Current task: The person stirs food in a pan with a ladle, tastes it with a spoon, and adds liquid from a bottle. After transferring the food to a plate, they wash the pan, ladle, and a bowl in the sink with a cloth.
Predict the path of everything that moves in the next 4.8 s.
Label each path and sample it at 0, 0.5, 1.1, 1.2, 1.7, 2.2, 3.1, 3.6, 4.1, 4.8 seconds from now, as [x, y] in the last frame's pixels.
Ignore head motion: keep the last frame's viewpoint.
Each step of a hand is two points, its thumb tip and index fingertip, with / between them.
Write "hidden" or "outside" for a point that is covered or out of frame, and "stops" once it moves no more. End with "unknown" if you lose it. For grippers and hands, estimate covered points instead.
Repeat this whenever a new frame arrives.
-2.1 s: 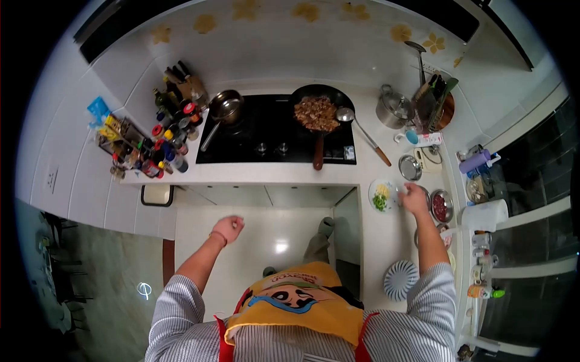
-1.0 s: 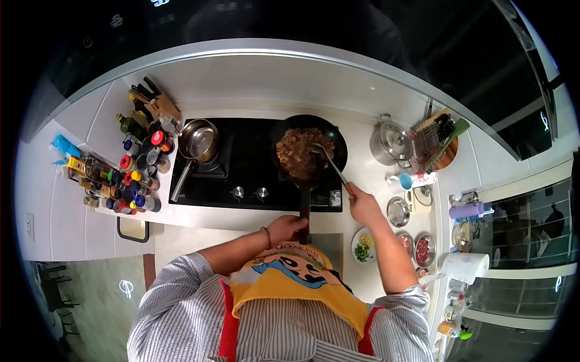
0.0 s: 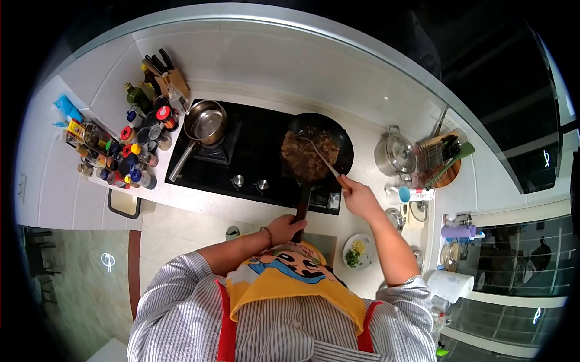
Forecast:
steel ladle with wooden handle: [324, 160] [340, 168] [333, 167] [346, 172] [323, 162] [341, 171] [326, 165] [345, 163] [333, 172] [345, 172]
right hand: [347, 189]/[344, 175] [361, 196]/[357, 182] [355, 196]/[352, 183] [367, 197]/[363, 185] [344, 193]/[341, 178] [370, 197]/[362, 183] [349, 198]/[344, 183] [368, 191]/[362, 178] [362, 199]/[354, 184] [369, 195]/[364, 184]

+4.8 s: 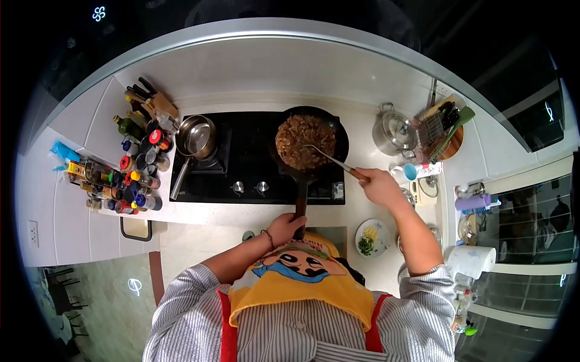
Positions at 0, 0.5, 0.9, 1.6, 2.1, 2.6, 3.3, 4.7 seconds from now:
steel ladle with wooden handle: [333, 160] [343, 144] [349, 145] [342, 151] [350, 147] [346, 164] [351, 162] [351, 162]
gray cloth: hidden hidden hidden hidden hidden hidden outside [414, 291]
left hand: [305, 218]/[304, 226] [305, 218]/[302, 228] [304, 218]/[303, 228] [306, 218]/[303, 224] [304, 219]/[301, 227] [307, 217]/[307, 224] [307, 231]/[313, 238] [297, 207]/[307, 216]
right hand: [364, 180]/[357, 169] [361, 171]/[360, 159] [370, 172]/[365, 161] [369, 173]/[362, 163] [377, 174]/[372, 162] [378, 190]/[380, 183] [329, 313]/[332, 297] [427, 294]/[427, 283]

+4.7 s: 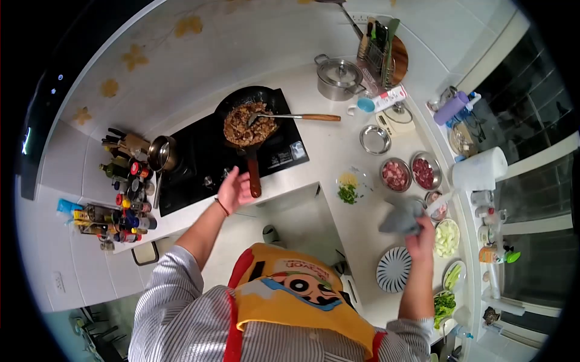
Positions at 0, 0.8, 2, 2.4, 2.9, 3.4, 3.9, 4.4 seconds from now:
black wok with wooden handle: [248, 119] [248, 119] [248, 119] [248, 119] [248, 119] [248, 119] [234, 114] [232, 114]
steel ladle with wooden handle: [292, 116] [292, 116] [292, 116] [292, 116] [292, 116] [292, 116] [271, 97] [246, 121]
gray cloth: [401, 217] [334, 102] [362, 240] [426, 343] [393, 357] hidden hidden hidden
left hand: [235, 167]/[253, 175] [243, 170]/[262, 173] [245, 173]/[265, 179] [251, 176]/[268, 181] [242, 192]/[252, 182] [229, 174]/[223, 165] [249, 168]/[259, 177] [251, 174]/[253, 180]
right hand: [421, 216]/[417, 204] [336, 119]/[337, 108] [339, 243]/[345, 236] [432, 345]/[437, 345] [343, 333]/[338, 321] [313, 131]/[310, 101] [287, 108]/[288, 105] [265, 130]/[255, 118]

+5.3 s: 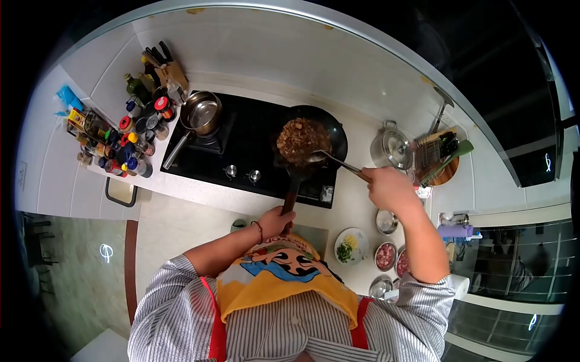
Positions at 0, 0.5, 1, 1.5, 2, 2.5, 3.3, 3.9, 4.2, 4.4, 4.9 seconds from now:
steel ladle with wooden handle: [343, 164] [343, 161] [325, 133] [333, 162] [326, 169] [323, 161] [366, 183] [348, 182] stops
left hand: [294, 213]/[291, 219] [294, 213]/[292, 219] [293, 213]/[290, 218] [294, 214]/[290, 219] [293, 214]/[290, 219] [291, 211]/[291, 215] [255, 178]/[251, 172] [288, 192]/[292, 203] [289, 201]/[290, 208] [275, 202]/[279, 210] [253, 266]/[252, 263]
right hand: [375, 186]/[366, 173] [372, 178]/[365, 170] [336, 161]/[338, 149] [374, 194]/[362, 174] [359, 188]/[355, 186] [358, 174]/[356, 175] [398, 216]/[398, 205] [371, 205]/[372, 202] [368, 203]/[373, 197] [316, 258]/[316, 251] outside/[326, 357]

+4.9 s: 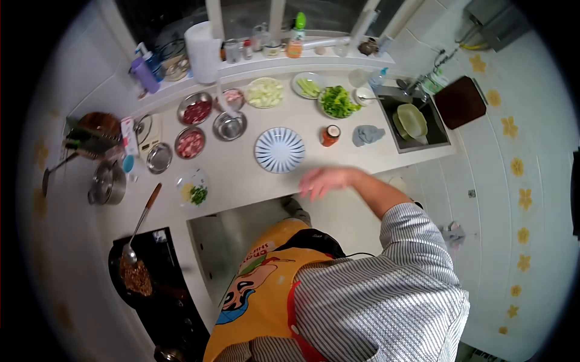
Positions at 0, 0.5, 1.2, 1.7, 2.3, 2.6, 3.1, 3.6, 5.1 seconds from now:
small metal spoon: [369, 98] [372, 94] [354, 91] [331, 90] [124, 303] [102, 291] [108, 277] [102, 283] [100, 303]
left hand: [237, 291]/[240, 287] [285, 279]/[282, 280] [311, 267]/[309, 263] [325, 283]/[320, 285] [268, 322]/[267, 322] [214, 318]/[210, 315] [220, 315]/[220, 315] [218, 314]/[218, 313] [258, 317]/[261, 318]
right hand: [307, 188]/[302, 191] [379, 95]/[378, 98] [380, 96]/[378, 96] [352, 75]/[341, 80] [108, 277]/[112, 273] [93, 273]/[94, 269] [108, 263]/[110, 260] [99, 265]/[103, 265] unknown

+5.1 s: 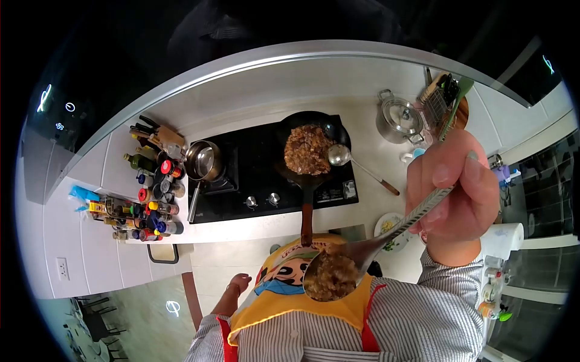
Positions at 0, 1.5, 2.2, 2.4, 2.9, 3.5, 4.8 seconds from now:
small metal spoon: [381, 241] [416, 252] [319, 125] [322, 124] [315, 129] [319, 129] outside
left hand: [252, 277]/[249, 276] [255, 279]/[252, 277] [257, 285]/[255, 283] [256, 288]/[254, 287] [261, 297]/[259, 297] [255, 295]/[255, 294] [250, 321]/[251, 319]
right hand: [469, 162]/[434, 177] [447, 142]/[439, 176] [326, 121]/[324, 117] [327, 116]/[326, 116] [319, 115]/[319, 116] [332, 121]/[329, 118] outside

